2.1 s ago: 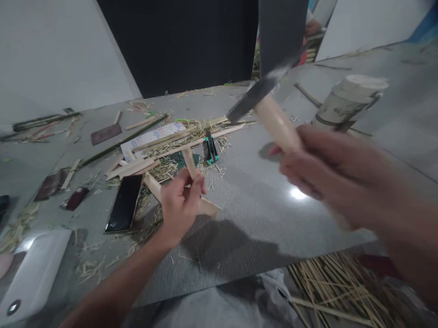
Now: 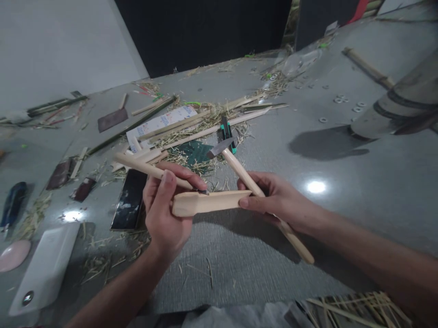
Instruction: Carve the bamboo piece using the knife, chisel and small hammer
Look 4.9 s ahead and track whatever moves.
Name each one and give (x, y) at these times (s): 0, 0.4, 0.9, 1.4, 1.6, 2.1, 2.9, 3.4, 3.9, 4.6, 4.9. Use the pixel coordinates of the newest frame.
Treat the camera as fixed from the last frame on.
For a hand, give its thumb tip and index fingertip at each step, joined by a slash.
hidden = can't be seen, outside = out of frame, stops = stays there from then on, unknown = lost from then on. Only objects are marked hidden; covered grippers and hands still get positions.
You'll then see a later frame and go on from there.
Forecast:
small hammer with wooden handle: (258, 191) (257, 192) (254, 196) (250, 207) stops
wooden-handled carving chisel: (159, 173) (154, 177) (155, 179) (182, 175) (188, 178) (190, 180) (191, 188) (195, 184) (190, 181) stops
carved flat bamboo piece: (211, 201) (210, 203) (209, 207) (213, 209) stops
left hand: (171, 167)/(189, 180) (168, 171)/(186, 187) (175, 178)/(192, 191) (204, 180)/(209, 193) (209, 183)/(214, 196) (213, 187)/(218, 199) (215, 195)/(220, 202) (215, 189)/(219, 199) (210, 184)/(216, 196) stops
right hand: (234, 208)/(241, 194) (232, 204)/(243, 196) (230, 207)/(240, 202) (228, 215)/(237, 213) (229, 216)/(236, 215) (229, 215)/(229, 214) (227, 216)/(232, 214) (229, 216)/(232, 212) stops

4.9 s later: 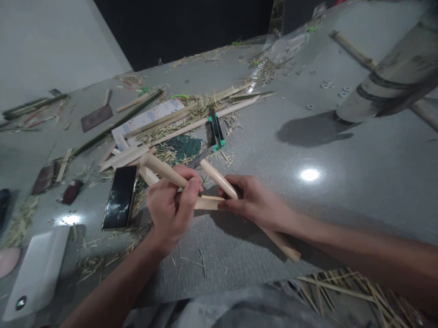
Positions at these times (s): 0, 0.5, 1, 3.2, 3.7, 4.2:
wooden-handled carving chisel: (174, 177) (192, 185) (215, 198) (223, 196) (224, 200) (228, 202)
left hand: (193, 178)/(200, 191) (208, 189)/(212, 198) (216, 195)/(219, 212) (228, 198)/(220, 220) (221, 199)/(215, 220) (224, 201)/(215, 221)

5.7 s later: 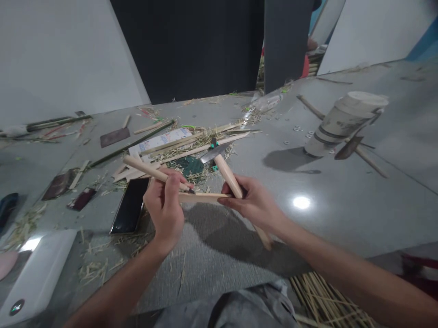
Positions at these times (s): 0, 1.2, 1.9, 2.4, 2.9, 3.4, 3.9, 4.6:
small hammer with wooden handle: (237, 190) (239, 194) (232, 204) (237, 216) (294, 175) (309, 200) (322, 203) (320, 218)
wooden-handled carving chisel: (160, 176) (162, 185) (176, 180) (219, 201) (216, 199) (216, 197) (223, 203) (227, 205)
left hand: (174, 174)/(185, 184) (190, 186)/(182, 175) (189, 181)/(190, 186) (219, 200)/(219, 205) (219, 200)/(218, 205) (219, 199)/(218, 204) (222, 203)/(222, 210) (224, 205)/(222, 217)
right hand: (218, 200)/(225, 197) (217, 205)/(225, 200) (212, 212)/(219, 207) (207, 215)/(215, 213) (287, 182)/(282, 199) (328, 220)/(343, 238) (342, 225)/(348, 238) (356, 241)/(345, 243)

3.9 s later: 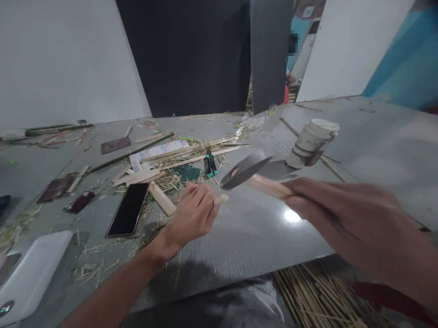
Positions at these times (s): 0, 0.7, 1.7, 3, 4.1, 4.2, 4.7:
small hammer with wooden handle: (284, 192) (286, 206) (271, 179) hidden (238, 192) stops
wooden-handled carving chisel: (216, 201) (220, 203) (190, 178) (215, 186) (222, 193) (221, 194) (219, 206)
carved flat bamboo piece: hidden hidden (203, 214) (198, 220) (192, 192) (190, 192) (194, 190)
left hand: (216, 201)/(216, 207) (218, 203)/(216, 213) (199, 185)/(200, 190) (209, 191)/(209, 191) (196, 192)/(198, 198) (197, 194)/(199, 196) (210, 201)/(204, 195)
right hand: (289, 199)/(299, 213) (300, 213)/(300, 220) (265, 183)/(273, 193) (216, 190)/(220, 190) (220, 194)/(223, 201) (218, 195)/(222, 205) (215, 205)/(223, 218)

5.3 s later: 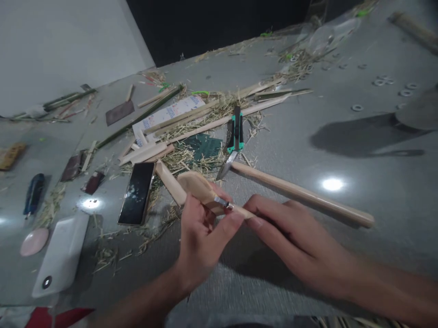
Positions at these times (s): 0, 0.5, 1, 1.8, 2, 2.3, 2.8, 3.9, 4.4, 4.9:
wooden-handled carving chisel: (251, 217) (249, 217) (248, 215) (248, 211) (248, 212) (248, 213) (254, 192) (254, 199) (254, 202) (254, 204)
carved flat bamboo piece: (203, 193) (203, 194) (205, 194) (207, 193) (206, 194) (207, 194) (207, 186) (219, 197) (219, 201) (223, 206)
left hand: (238, 209)/(220, 199) (238, 207)/(222, 203) (236, 204)/(224, 206) (236, 202)/(226, 201) (237, 203)/(225, 204) (237, 201)/(224, 207) (234, 200)/(217, 196) (237, 213)/(228, 208) (234, 216)/(226, 212) (238, 224)/(230, 218)
right hand: (245, 218)/(257, 239) (242, 219)/(250, 243) (246, 220)/(245, 235) (241, 218)/(253, 235) (240, 216)/(254, 239) (243, 215)/(248, 236) (254, 197)/(254, 205) (260, 201)/(251, 204) unknown

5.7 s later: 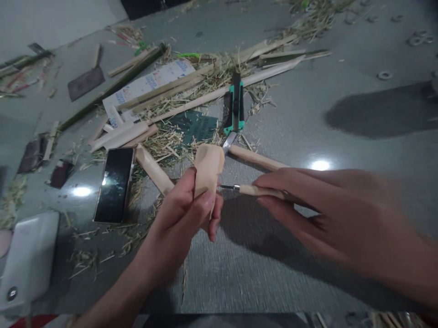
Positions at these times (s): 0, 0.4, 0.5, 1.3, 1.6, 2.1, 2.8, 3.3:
wooden-handled carving chisel: (260, 191) (260, 191) (259, 190) (257, 194) (257, 194) (256, 196) (268, 200) (261, 203)
carved flat bamboo piece: (207, 180) (208, 181) (208, 181) (210, 184) (211, 186) (220, 185) (209, 197) (210, 201)
left hand: (215, 187)/(216, 201) (213, 189)/(211, 209) (213, 189)/(213, 207) (211, 191)/(213, 184) (210, 194)/(213, 186) (213, 199)/(219, 180) (214, 188)/(211, 207) (218, 194)/(221, 204)
right hand: (267, 195)/(261, 198) (266, 193)/(263, 199) (267, 194)/(264, 199) (261, 197)/(255, 191) (263, 197)/(255, 192) (266, 199)/(258, 200) (267, 210)/(261, 200) (268, 205)/(260, 207)

